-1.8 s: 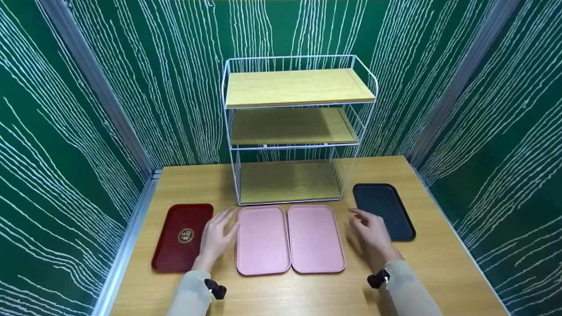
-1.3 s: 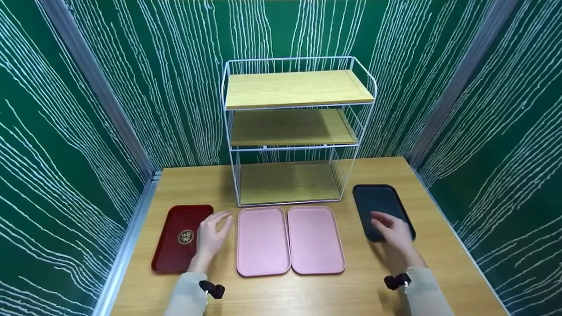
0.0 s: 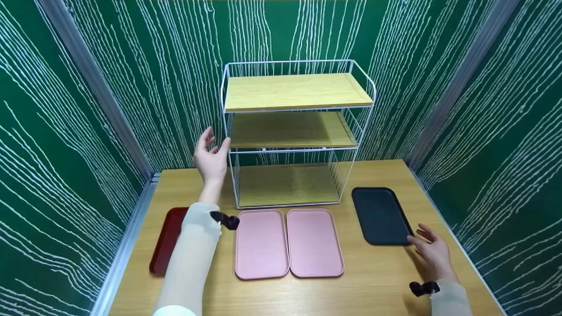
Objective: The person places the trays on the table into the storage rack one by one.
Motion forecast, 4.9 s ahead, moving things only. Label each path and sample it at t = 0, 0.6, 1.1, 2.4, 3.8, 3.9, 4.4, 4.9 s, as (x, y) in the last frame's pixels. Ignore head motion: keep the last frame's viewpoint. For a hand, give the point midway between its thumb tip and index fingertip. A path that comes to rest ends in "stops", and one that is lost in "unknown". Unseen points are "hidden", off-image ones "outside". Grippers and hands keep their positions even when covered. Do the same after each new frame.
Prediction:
dark navy tray: (382, 215) (382, 215) (382, 216) (383, 214) (404, 176) (404, 173) (405, 155) (411, 141)
left hand: (230, 131) (238, 125) (240, 127) stops
right hand: (425, 228) (423, 234) (424, 236) (422, 231) (442, 205) (441, 202) (445, 186) (451, 177)

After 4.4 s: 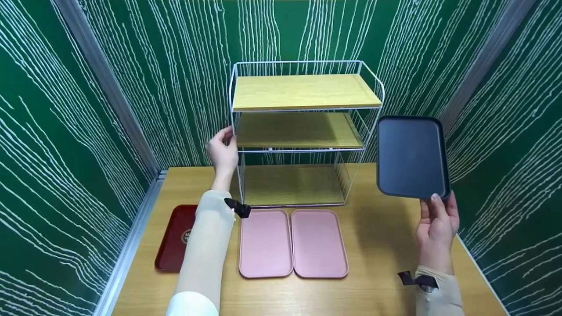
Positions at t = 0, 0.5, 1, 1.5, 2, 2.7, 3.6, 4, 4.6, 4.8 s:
dark navy tray: (413, 157) (420, 143) (420, 136) (393, 124) (347, 120) (292, 115) (279, 103) stops
right hand: (453, 190) (460, 180) (460, 176) (435, 163) (392, 153) (338, 140) (320, 119) (307, 131) (294, 141) (295, 138)

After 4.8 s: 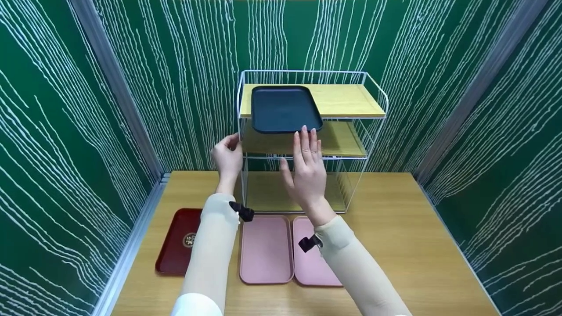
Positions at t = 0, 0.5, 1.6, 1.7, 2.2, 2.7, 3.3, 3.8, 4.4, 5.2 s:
dark navy tray: (285, 109) (281, 103) (277, 100) stops
right hand: (300, 145) (291, 137) (287, 133) (288, 135) (304, 163) (325, 200) (355, 238) (358, 249) (355, 253) (354, 257)

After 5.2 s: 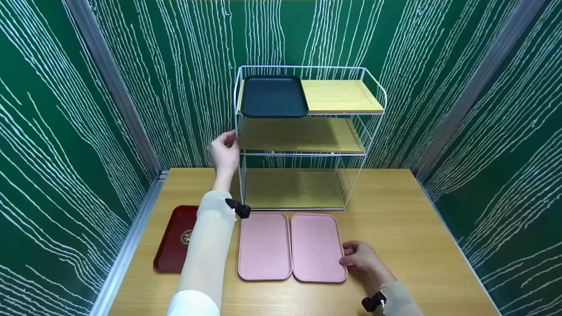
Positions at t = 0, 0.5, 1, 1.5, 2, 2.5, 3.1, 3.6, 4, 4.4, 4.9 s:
pink tray: (318, 247) (318, 246) (320, 244) (320, 243) (323, 239) (333, 219) (343, 200) (354, 185) (358, 170) (358, 151) (352, 130)
right hand: (352, 253) (353, 253) (356, 247) (356, 245) (360, 240) (372, 225) (383, 209) (393, 197) (400, 184) (401, 165) (392, 144)

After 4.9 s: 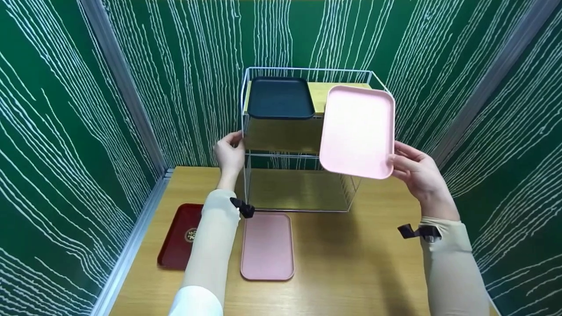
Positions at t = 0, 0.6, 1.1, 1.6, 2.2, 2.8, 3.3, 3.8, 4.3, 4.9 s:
pink tray: (357, 133) (351, 122) (350, 117) (351, 115) (350, 113) (350, 110) (350, 110) (350, 111) (349, 108) (347, 104)
right hand: (397, 147) (391, 136) (392, 130) (400, 123) (400, 125) (396, 131) (382, 145) (369, 136) (369, 130) (366, 125)

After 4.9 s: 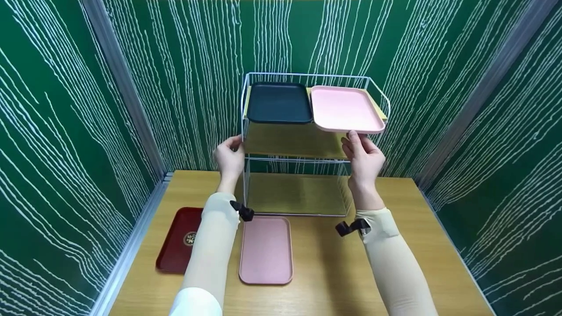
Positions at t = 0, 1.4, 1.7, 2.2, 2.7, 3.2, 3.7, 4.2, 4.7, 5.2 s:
right hand: (364, 129) (357, 124) (357, 124) (354, 138) (369, 158) (382, 162) (372, 179) (323, 221) (306, 242) (301, 248)

